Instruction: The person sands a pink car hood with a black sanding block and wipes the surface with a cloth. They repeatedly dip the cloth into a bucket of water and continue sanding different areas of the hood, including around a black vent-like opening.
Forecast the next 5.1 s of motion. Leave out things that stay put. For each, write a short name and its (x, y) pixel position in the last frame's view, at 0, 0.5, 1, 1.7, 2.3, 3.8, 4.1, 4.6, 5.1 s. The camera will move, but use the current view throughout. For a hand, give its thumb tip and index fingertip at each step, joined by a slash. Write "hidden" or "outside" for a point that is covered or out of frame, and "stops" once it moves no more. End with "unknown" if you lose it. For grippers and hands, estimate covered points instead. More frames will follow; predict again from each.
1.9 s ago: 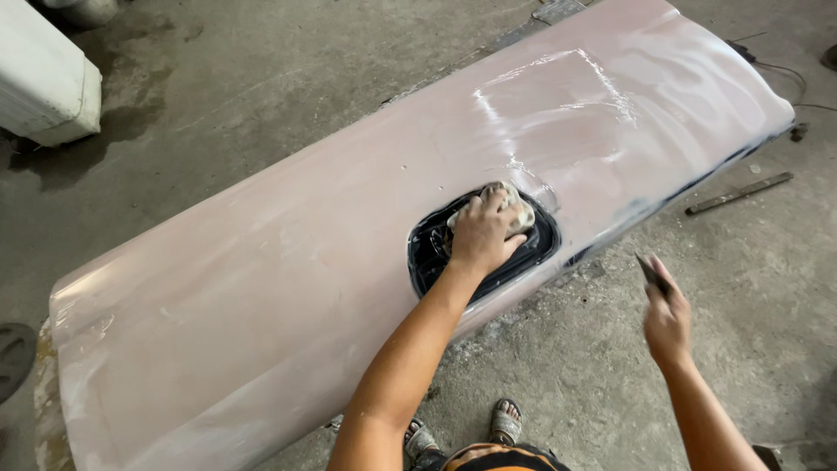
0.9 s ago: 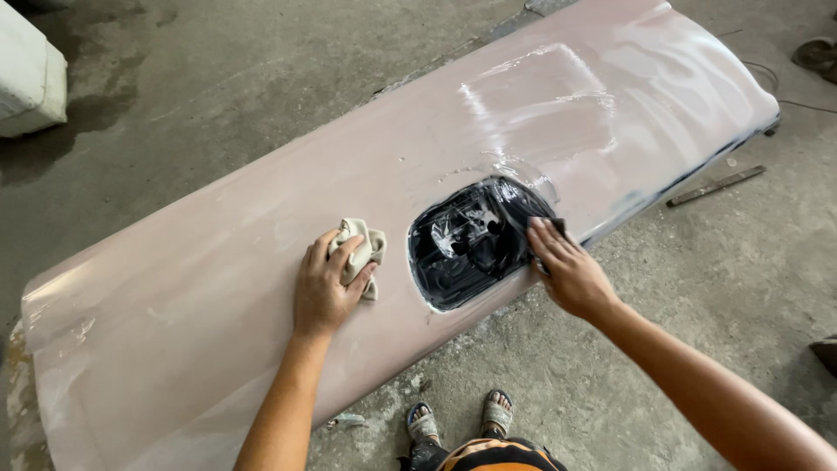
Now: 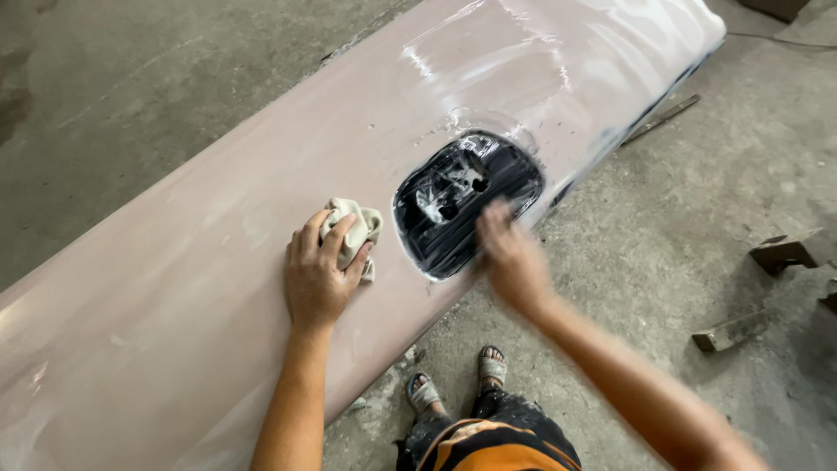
black sanding block: hidden hidden (546, 227) (538, 219) hidden (462, 291) (446, 261) (457, 253) (429, 218)
right hand: (501, 243)/(497, 219) (497, 262)/(495, 235) (523, 228)/(526, 200) (512, 241)/(510, 216) (501, 281)/(471, 267) (443, 293)/(431, 257) (437, 278)/(432, 241) (439, 272)/(430, 238) (439, 222)/(428, 188)

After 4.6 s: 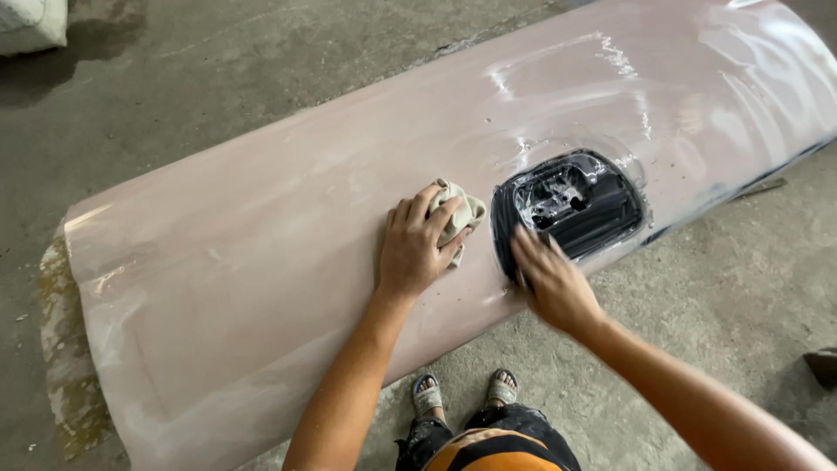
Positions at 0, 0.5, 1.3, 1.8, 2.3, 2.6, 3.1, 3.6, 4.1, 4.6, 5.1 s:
black sanding block: (532, 254) (509, 215) (559, 197) (562, 183) (595, 186) (587, 200) (586, 202) (595, 208) (593, 207) (589, 215) (575, 231)
right hand: (511, 269)/(507, 235) (519, 221)/(514, 186) (535, 214)/(536, 185) (542, 205)/(540, 172) (576, 212)/(566, 189) (560, 223)/(548, 200) (573, 219)/(559, 194) (599, 232)/(582, 207) (595, 225)/(578, 197) (579, 228)/(563, 204) (570, 235)/(552, 223)

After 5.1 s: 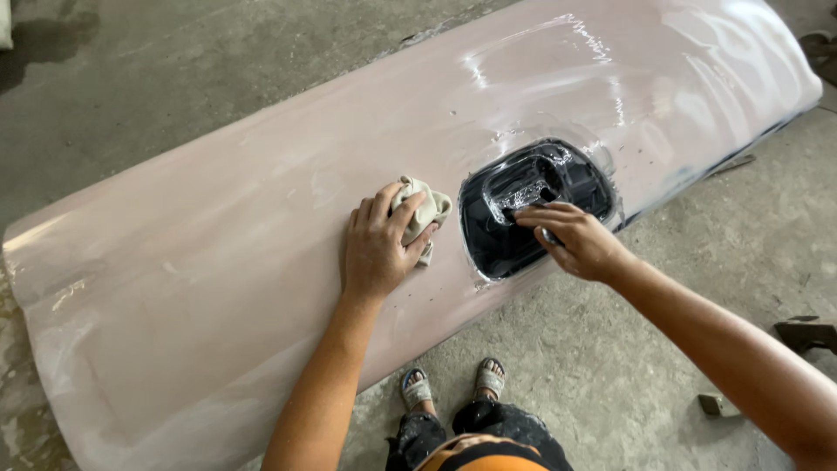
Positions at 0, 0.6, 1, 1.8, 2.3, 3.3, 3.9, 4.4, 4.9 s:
black sanding block: (540, 224) (523, 226) (515, 226) (526, 217) (496, 217) (533, 179) (546, 171) (564, 197) (522, 216)
right hand: (534, 228)/(518, 217) (512, 234)/(495, 210) (511, 240)/(498, 218) (503, 231)/(494, 212) (485, 230)/(485, 203) (510, 203)/(509, 174) (523, 197)/(520, 164) (545, 212)/(539, 188) (526, 221)/(513, 199)

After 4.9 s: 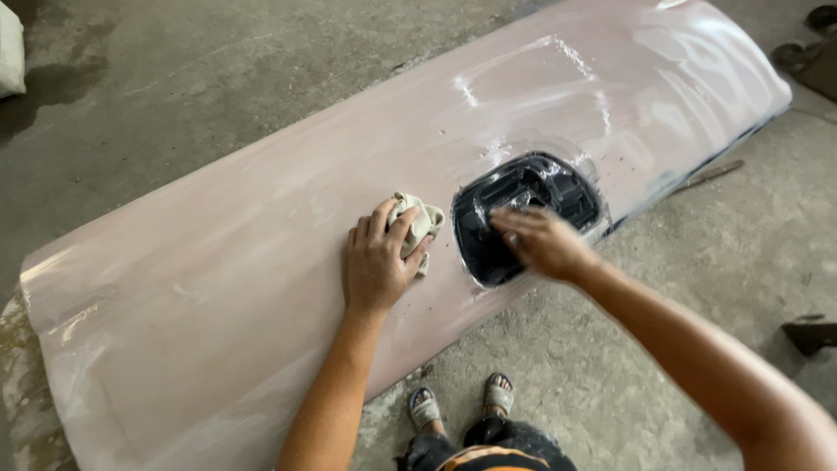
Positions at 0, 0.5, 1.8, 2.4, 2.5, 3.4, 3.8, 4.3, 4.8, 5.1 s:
black sanding block: (515, 228) (504, 231) (529, 236) (471, 254) (480, 218) (584, 221) (586, 186) (539, 231) (491, 278) (475, 277)
left hand: (430, 241)/(416, 208) (432, 238)/(415, 208) (436, 238)/(420, 206) (437, 240)/(421, 207) (439, 240)/(423, 208) (441, 237)/(427, 206) (441, 237)/(428, 205) (441, 237)/(425, 206) (449, 243)/(434, 207) (434, 247)/(423, 222)
right hand: (520, 232)/(506, 211) (513, 233)/(508, 207) (505, 259)/(501, 230) (475, 250)/(465, 217) (476, 238)/(467, 205) (571, 212)/(577, 185) (558, 209)/(562, 183) (559, 249)/(553, 224) (498, 290)/(488, 253) (464, 299)/(469, 258)

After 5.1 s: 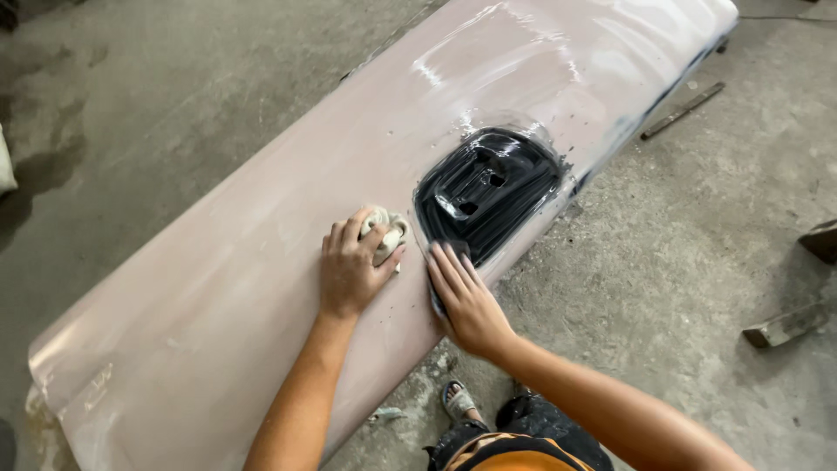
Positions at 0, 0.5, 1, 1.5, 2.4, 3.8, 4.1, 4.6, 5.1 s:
off-white cloth rag: (383, 234) (463, 226) (259, 278) (267, 259) (263, 263) (273, 255) (296, 320) (148, 421) (140, 421)
black sanding block: (447, 270) (512, 232) (538, 198) (509, 213) (490, 228) (473, 258) (324, 381) (411, 299) (485, 246)
left hand: (399, 250)/(383, 228) (471, 230)/(464, 215) (272, 282)/(246, 268) (282, 266)/(258, 252) (278, 261)/(254, 248) (304, 276)/(273, 246) (315, 331)/(304, 308) (189, 434)/(161, 406) (172, 435)/(134, 417)
right hand: (442, 293)/(437, 252) (492, 247)/(490, 227) (522, 213)/(537, 191) (505, 203)/(493, 207) (489, 240)/(468, 233) (441, 283)/(452, 258) (345, 372)/(347, 337) (389, 322)/(409, 296) (512, 262)/(504, 246)

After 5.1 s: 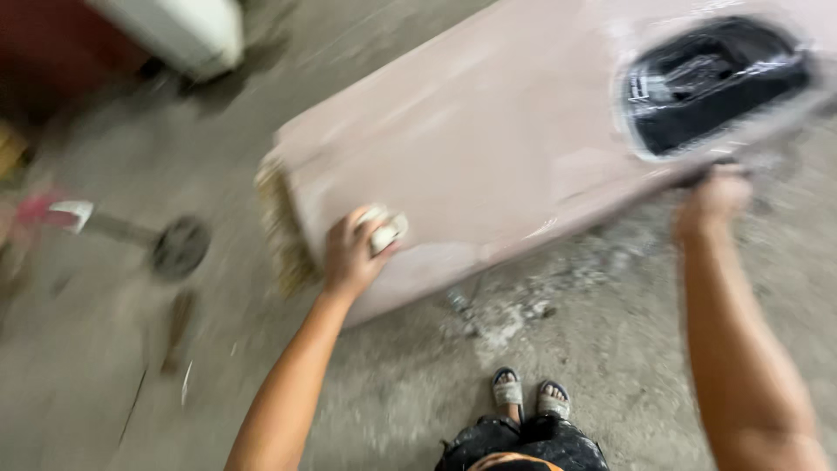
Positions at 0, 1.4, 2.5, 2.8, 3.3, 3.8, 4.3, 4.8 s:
off-white cloth rag: (382, 229) hidden (213, 241) (215, 219) (191, 173) (242, 69) (301, 115) (304, 114)
black sanding block: (706, 174) (453, 291) (424, 305) (369, 347) (381, 344) (365, 359) (362, 357) (342, 353)
left hand: (397, 249)/(381, 223) (221, 344)/(224, 345) (216, 229)/(221, 230) (213, 212)/(220, 211) (212, 162)/(218, 164) (232, 81)/(252, 71) (295, 128)/(308, 109) (298, 135)/(308, 116)
right hand: (744, 192)/(730, 179) (491, 270)/(488, 256) (402, 326)/(417, 314) (371, 350)/(385, 335) (370, 352)/(375, 352) (380, 357)/(388, 348) (355, 361)/(370, 355) (325, 364)/(350, 357)

